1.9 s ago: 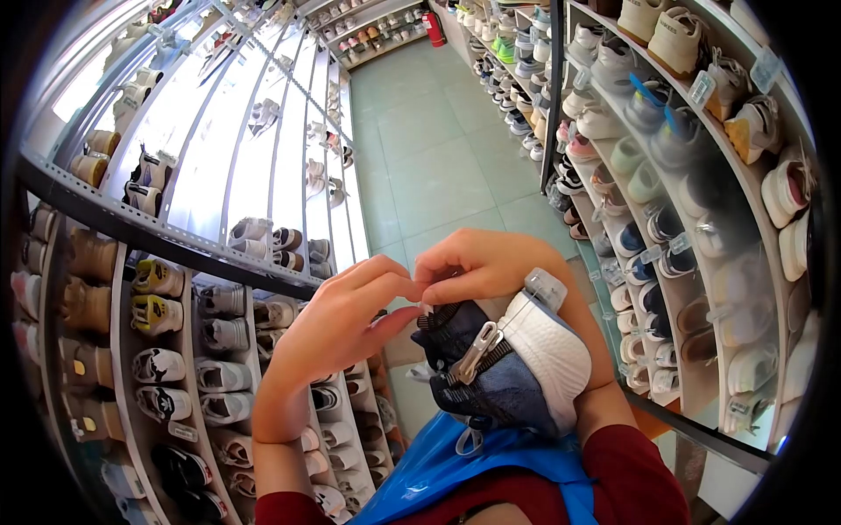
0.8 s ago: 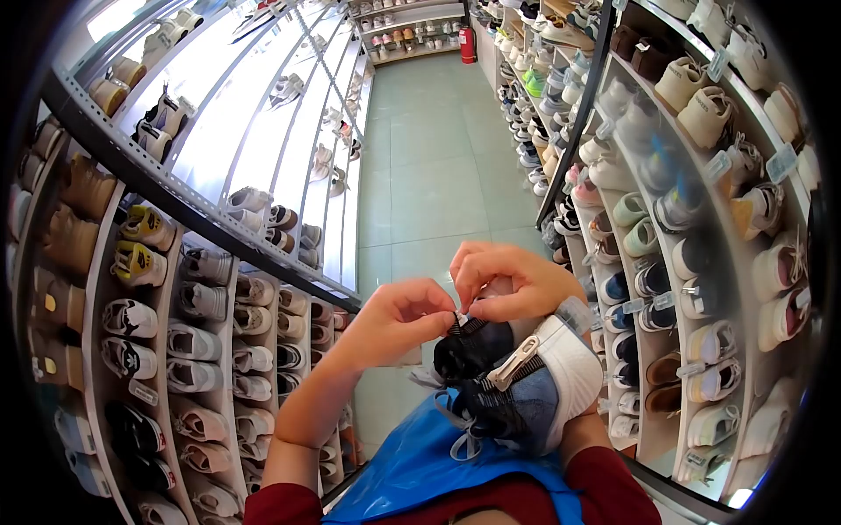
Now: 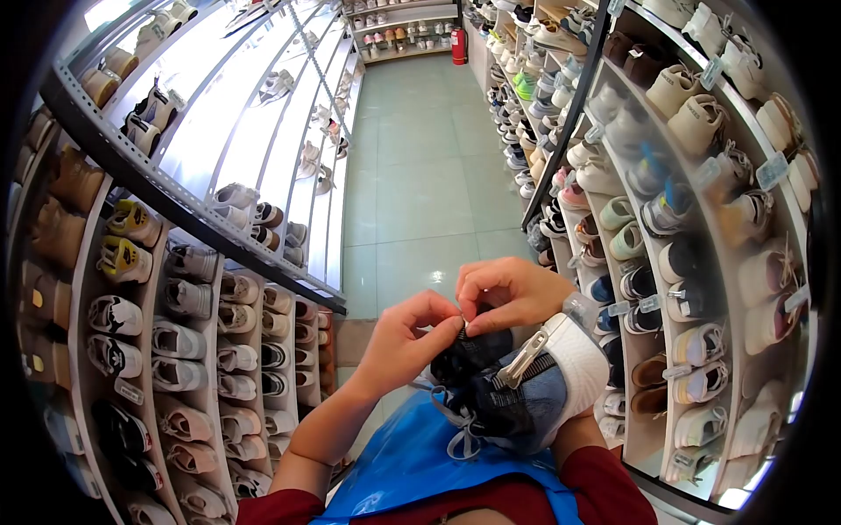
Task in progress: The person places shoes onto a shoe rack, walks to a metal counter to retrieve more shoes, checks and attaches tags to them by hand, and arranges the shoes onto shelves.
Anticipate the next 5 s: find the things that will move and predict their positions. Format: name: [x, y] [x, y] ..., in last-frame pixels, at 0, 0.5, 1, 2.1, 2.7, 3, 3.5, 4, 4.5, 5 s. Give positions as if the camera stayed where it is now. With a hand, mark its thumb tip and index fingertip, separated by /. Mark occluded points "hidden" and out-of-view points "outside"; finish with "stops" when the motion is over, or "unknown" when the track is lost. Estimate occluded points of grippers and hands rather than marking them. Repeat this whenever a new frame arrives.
navy sneaker with white sole and metal clip: [536, 388] [531, 397] [542, 401] [561, 400] [559, 397] [561, 394] [553, 398] [551, 398] [555, 383] [576, 325]
navy sneaker with white sole: [473, 353] [469, 359] [475, 366] [494, 367] [485, 367] [486, 363] [480, 365] [479, 366] [483, 353] [501, 300]
small white label tag: [464, 324] [461, 325] [470, 331] [490, 332] [480, 332] [480, 325] [471, 330] [476, 334] [478, 323] [498, 272]
left hand: [456, 323]/[457, 319] [453, 324]/[452, 321] [459, 336]/[459, 330] [470, 337]/[484, 325] [467, 336]/[472, 328] [470, 331]/[474, 326] [462, 331]/[466, 321] [462, 334]/[465, 324] [461, 331]/[469, 323] [487, 276]/[491, 266]
right hand: [473, 334]/[471, 323] [473, 335]/[475, 326] [483, 336]/[485, 327] [498, 331]/[501, 320] [491, 338]/[486, 326] [494, 336]/[488, 326] [483, 335]/[478, 321] [487, 337]/[487, 328] [490, 325]/[490, 315] [509, 284]/[505, 269]

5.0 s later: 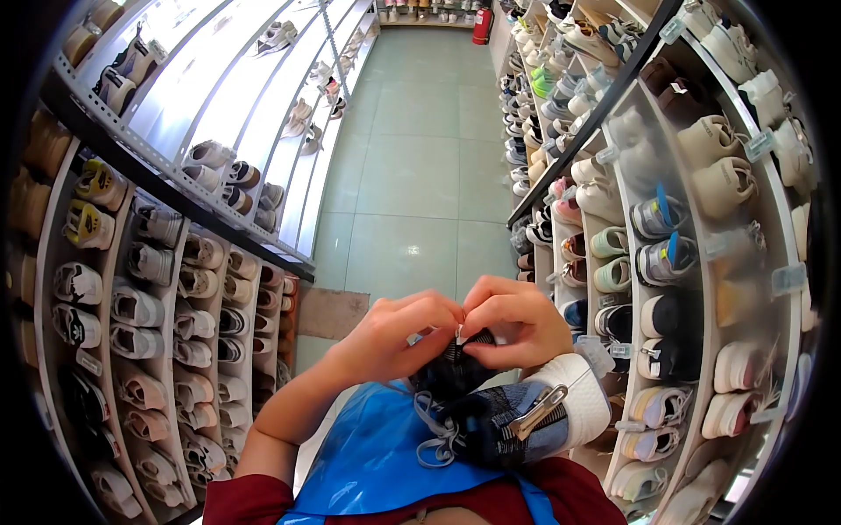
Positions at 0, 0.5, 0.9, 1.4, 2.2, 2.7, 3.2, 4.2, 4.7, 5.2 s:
navy sneaker with white sole and metal clip: [531, 417] [582, 339] [532, 205] [473, 91] [498, 82] [510, 83] [520, 90] [516, 77] stops
navy sneaker with white sole: [456, 367] [501, 304] [466, 189] [426, 94] [456, 66] [470, 71] stops
small white label tag: [460, 333] [497, 271] [464, 168] [424, 78] [457, 63] [477, 55] [480, 59] [467, 56] stops
left hand: [447, 333]/[453, 326] [479, 274]/[487, 257] [443, 176]/[454, 164] [414, 83]/[417, 78] [458, 47]/[467, 36] [472, 60]/[471, 48] [472, 57]/[473, 49] [464, 63]/[469, 55] [464, 72]/[462, 62] [462, 65]/[461, 61]
right hand: [470, 349]/[468, 336] [516, 270]/[511, 260] [488, 165]/[465, 150] [444, 85]/[432, 71] [465, 64]/[467, 61] [478, 62]/[478, 61] [487, 62]/[485, 64] [477, 68]/[466, 52] [483, 68]/[477, 56] [485, 62]/[482, 55]

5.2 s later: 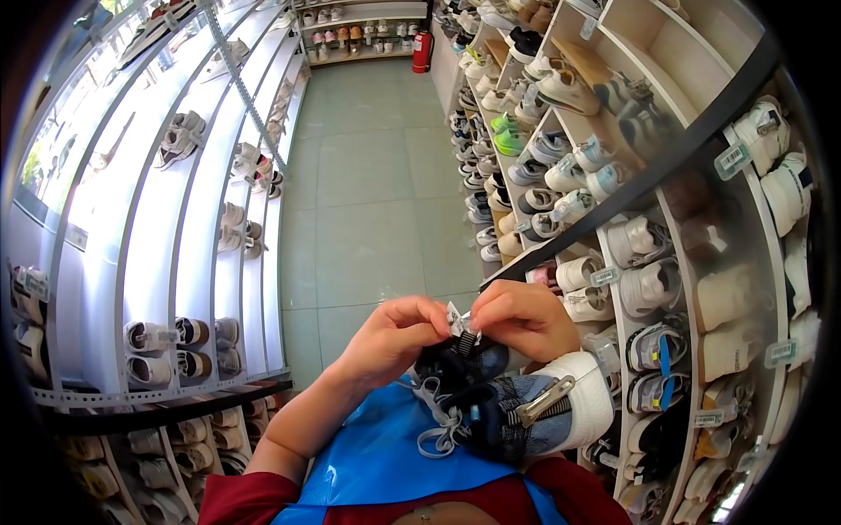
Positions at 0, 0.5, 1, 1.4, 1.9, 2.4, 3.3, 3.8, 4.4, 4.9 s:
navy sneaker with white sole and metal clip: [536, 409] [534, 399] [543, 396] [546, 393] [527, 390] [490, 378] [392, 198] [355, 73] [290, 52] outside
navy sneaker with white sole: [463, 364] [471, 361] [479, 362] [485, 353] [466, 350] [434, 336] [363, 171] [330, 57] [316, 45] outside
small white label tag: [459, 322] [469, 323] [481, 326] [479, 319] [458, 315] [420, 297] [364, 144] [312, 48] [320, 39] outside
left hand: [442, 336]/[439, 322] [460, 337]/[455, 337] [457, 341]/[467, 336] [467, 356]/[481, 338] [432, 354]/[459, 337] [397, 341]/[419, 325] [363, 196]/[368, 159] [319, 50]/[317, 32] [295, 33]/[311, 25] outside
right hand: [482, 329]/[477, 326] [484, 321]/[480, 321] [491, 327]/[490, 323] [491, 324]/[490, 317] [481, 321]/[475, 316] [443, 296]/[433, 294] [368, 118]/[363, 117] [360, 65]/[353, 71] [327, 31]/[307, 45] outside

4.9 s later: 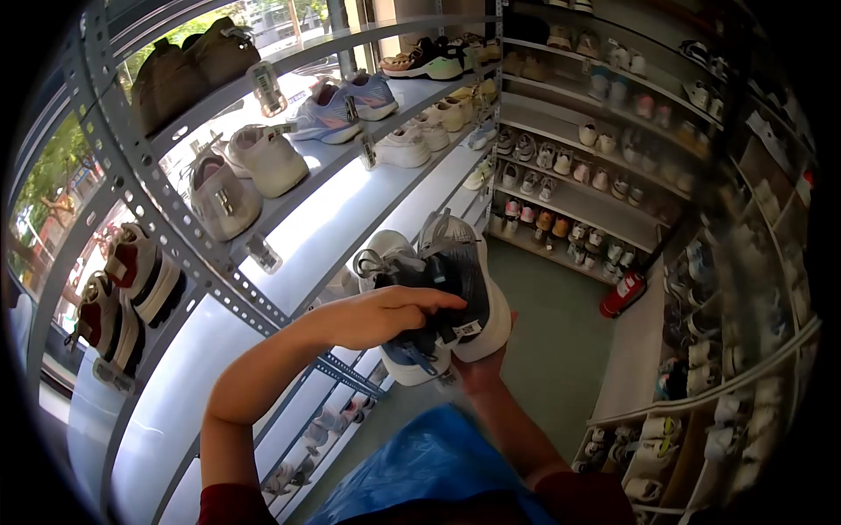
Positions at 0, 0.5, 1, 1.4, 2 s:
navy sneaker with white sole and metal clip: [401, 322] [343, 225] [292, 243] [292, 259] [296, 258]
navy sneaker with white sole: [465, 289] [378, 209] [320, 231] stops
small white label tag: [467, 328] [409, 288] [365, 256] [336, 235] [336, 230]
left hand: [427, 322]/[455, 305] [400, 228]/[399, 208] [323, 245]/[326, 218] [314, 278]/[276, 277] [318, 264]/[267, 259]
right hand: [511, 317]/[467, 296] [421, 216]/[380, 218] [346, 232]/[344, 227] [334, 258]/[335, 206] [332, 250]/[329, 202]

